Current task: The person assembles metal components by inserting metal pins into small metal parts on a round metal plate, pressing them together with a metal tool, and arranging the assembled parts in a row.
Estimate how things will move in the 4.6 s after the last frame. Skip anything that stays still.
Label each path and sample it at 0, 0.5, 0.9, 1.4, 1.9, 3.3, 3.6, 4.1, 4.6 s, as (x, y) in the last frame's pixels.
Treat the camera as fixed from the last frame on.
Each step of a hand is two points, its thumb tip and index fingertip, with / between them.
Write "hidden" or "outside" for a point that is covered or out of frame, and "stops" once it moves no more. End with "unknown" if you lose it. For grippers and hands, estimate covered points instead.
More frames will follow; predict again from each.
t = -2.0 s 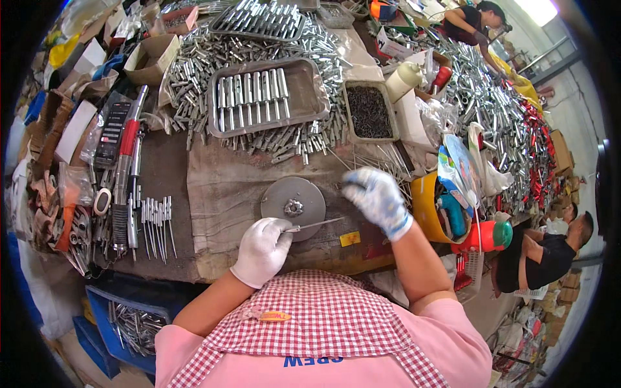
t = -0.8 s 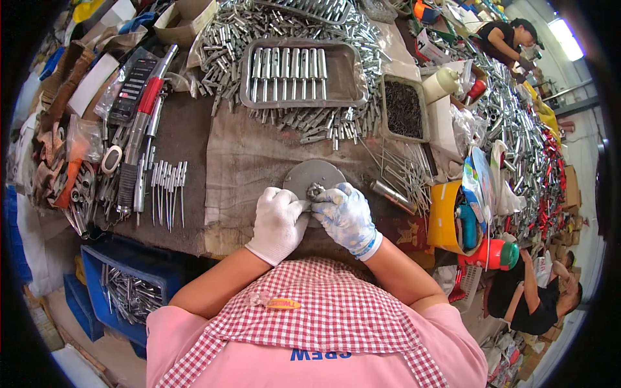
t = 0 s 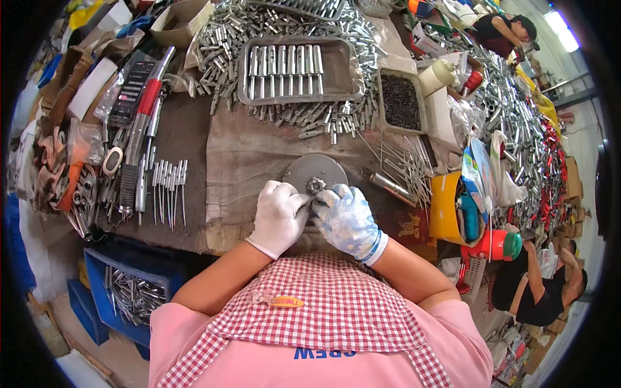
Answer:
metal sleeve with thin rod fitted: (310, 198) (242, 191) (188, 185) stops
small metal sleeve: hidden hidden hidden hidden (301, 200) (309, 206) (312, 208) (309, 202) (308, 201)
thin metal pin: hidden hidden hidden (388, 167) (329, 205) (337, 201) (322, 206) hidden hidden
left hand: (304, 207)/(307, 201) (200, 184)/(205, 181) (293, 146)/(293, 131) (286, 137)/(290, 124) (312, 203)/(309, 200) (306, 207)/(306, 204) (307, 209)/(309, 204) stops
right hand: (317, 222)/(317, 208) (396, 164)/(399, 154) (395, 163)/(396, 159) (385, 175)/(383, 165) (341, 210)/(340, 202) (364, 169)/(361, 160) (325, 213)/(322, 205) (319, 214)/(320, 211) (318, 211)/(322, 210)

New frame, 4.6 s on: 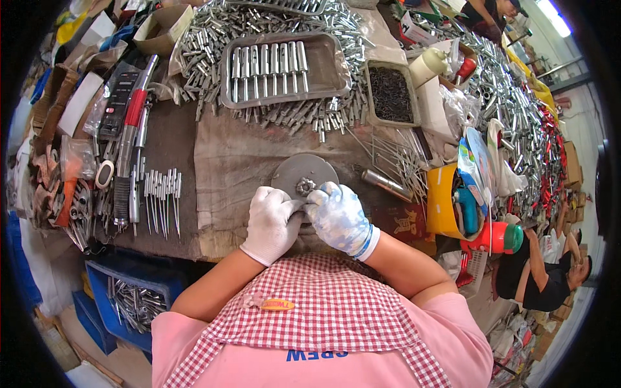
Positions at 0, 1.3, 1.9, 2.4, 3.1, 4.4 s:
thick cylindrical metal tool: (387, 185) (381, 184) (338, 220) (351, 209) (402, 190) (402, 190)
thin metal pin: hidden (330, 200) (317, 202) hidden hidden (317, 229)
left hand: (296, 214)/(299, 206) (300, 211)/(300, 206) (300, 213)/(299, 207) (301, 210)/(299, 205) (308, 211)/(310, 206) (292, 212)/(310, 210)
right hand: (310, 212)/(314, 210) (388, 201)/(394, 168) (343, 236)/(348, 199) (351, 230)/(360, 194) (404, 168)/(411, 158) (329, 253)/(327, 249)

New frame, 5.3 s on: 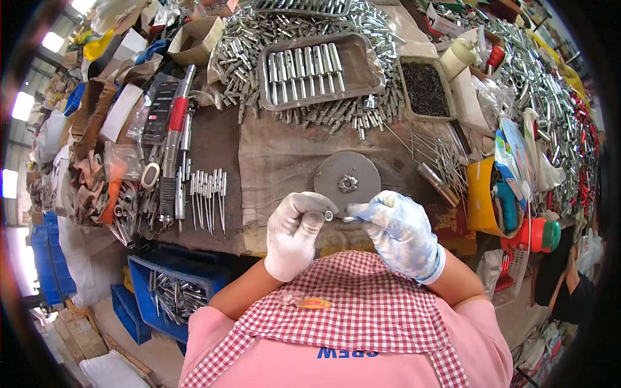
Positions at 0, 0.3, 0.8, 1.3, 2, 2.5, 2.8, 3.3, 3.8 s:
thick cylindrical metal tool: (438, 184) (438, 184) (438, 184) (438, 184) (430, 181) (388, 207) (412, 193) (441, 188) (441, 188)
small metal sleeve: (327, 215) (330, 218) (335, 215) (339, 216) (349, 202) (342, 201) (344, 204) (349, 212) (296, 214)
thin metal pin: (350, 219) (341, 218) (343, 215) (351, 218) (371, 195) (359, 193) (364, 192) (357, 213) hidden
left hand: (318, 213)/(318, 212) (330, 218)/(326, 216) (334, 219)/(335, 214) (344, 224)/(342, 216) (349, 208)/(347, 198) (343, 210)/(339, 203) (346, 212)/(344, 199) (343, 217)/(341, 208) (308, 216)/(293, 186)
right hand: (360, 224)/(354, 211) (353, 225)/(351, 216) (357, 223)/(356, 219) (360, 224)/(360, 218) (433, 203)/(445, 173) (388, 227)/(395, 190) (411, 213)/(419, 181) (364, 217)/(356, 206) (308, 226)/(302, 225)

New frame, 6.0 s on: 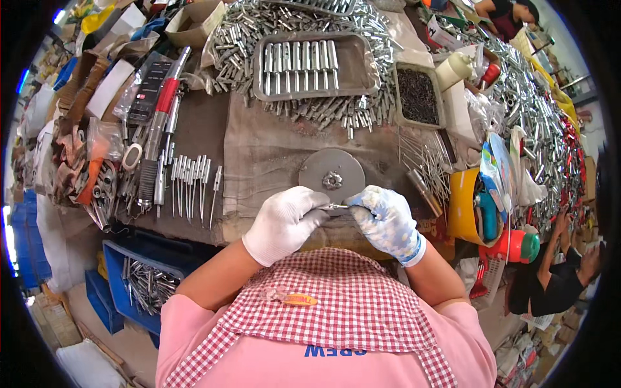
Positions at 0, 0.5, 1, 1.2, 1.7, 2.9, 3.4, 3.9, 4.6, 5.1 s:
thick cylindrical metal tool: (425, 192) (425, 192) (425, 192) (425, 192) (425, 192) (415, 196) (360, 210) (406, 193) (412, 189) (412, 189)
small metal sleeve: (324, 207) (336, 211) (328, 204) (328, 201) (324, 199) (328, 200) (324, 198) (237, 194) (216, 182) (216, 182)
thin metal pin: (342, 207) (346, 212) (355, 201) (355, 196) hidden (354, 198) (339, 197) (239, 219) hidden hidden
left hand: (319, 215)/(325, 201) (323, 216)/(328, 209) (324, 210)/(326, 203) (323, 204)/(326, 199) (324, 205)/(326, 197) (324, 205)/(325, 198) (324, 202)/(327, 194) (242, 189)/(246, 188) (289, 135)/(286, 122) (283, 123)/(282, 118)
right hand: (354, 209)/(351, 202) (352, 216)/(349, 207) (392, 158)/(394, 159) (392, 158)/(390, 155) (335, 206)/(332, 195) (399, 212)/(421, 174) (360, 224)/(369, 189) (405, 209)/(414, 183) (423, 172)/(427, 172) (410, 183)/(403, 173)

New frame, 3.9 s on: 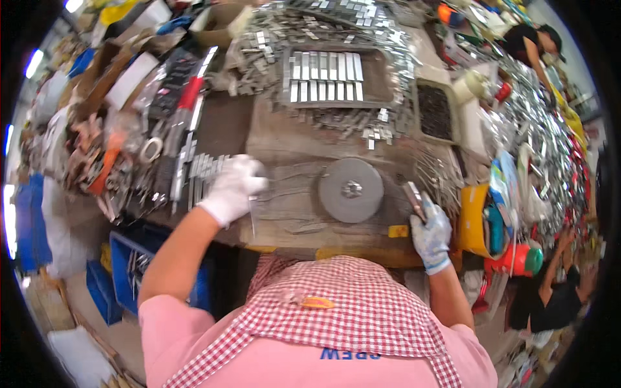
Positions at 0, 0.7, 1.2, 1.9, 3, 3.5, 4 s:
small metal sleeve: (252, 197) (233, 183) stops
thin metal pin: (253, 221) hidden hidden (222, 213) stops
small metal sleeve: hidden hidden hidden (310, 148) (330, 204) (349, 216) (341, 210)
thin metal pin: hidden hidden (414, 180) (359, 202) (355, 209) (363, 217) (372, 208)
left hand: (256, 192)/(260, 191) (306, 141)/(303, 128) (299, 130)/(298, 125) (306, 154)/(303, 145) (330, 210)/(332, 201) (338, 220)/(345, 212) (335, 215)/(340, 209)
right hand: (413, 218)/(423, 192) (432, 183)/(435, 182) (421, 192)/(414, 182) (375, 212)/(366, 201) (368, 214)/(366, 206) (371, 218)/(368, 212) (413, 171)/(415, 168)

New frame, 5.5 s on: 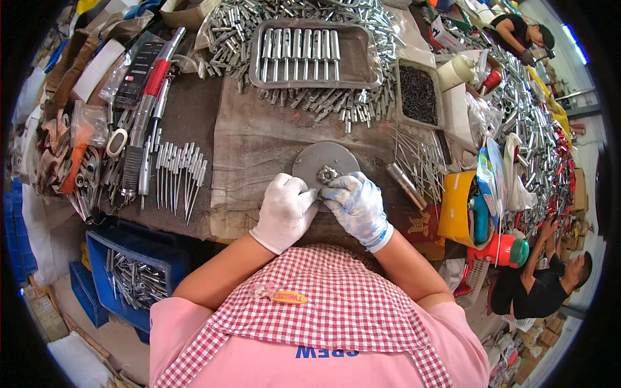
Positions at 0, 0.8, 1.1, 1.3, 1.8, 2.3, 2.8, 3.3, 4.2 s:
small metal sleeve: (317, 197) (324, 197) (319, 197) (286, 192) (249, 180) (211, 167) stops
thin metal pin: hidden (349, 192) (330, 196) (301, 214) (268, 210) (234, 205) (201, 200) stops
small metal sleeve: hidden hidden hidden hidden hidden hidden (291, 116) (326, 195) (320, 203)
thin metal pin: hidden hidden hidden hidden hidden (408, 162) (356, 175) (343, 198) (351, 199)
left hand: (313, 203)/(317, 194) (316, 202)/(319, 195) (314, 200)/(317, 193) (278, 188)/(283, 182) (255, 140)/(261, 132) (312, 109)/(311, 106) (291, 133)/(295, 121) (314, 201)/(328, 187) (312, 209)/(315, 200)
right hand: (328, 203)/(324, 190) (370, 206)/(381, 175) (333, 224)/(330, 200) (368, 209)/(371, 187) (420, 179)/(423, 177) (413, 171)/(416, 168) (363, 183)/(360, 170) (353, 201)/(352, 194) (381, 170)/(383, 154)

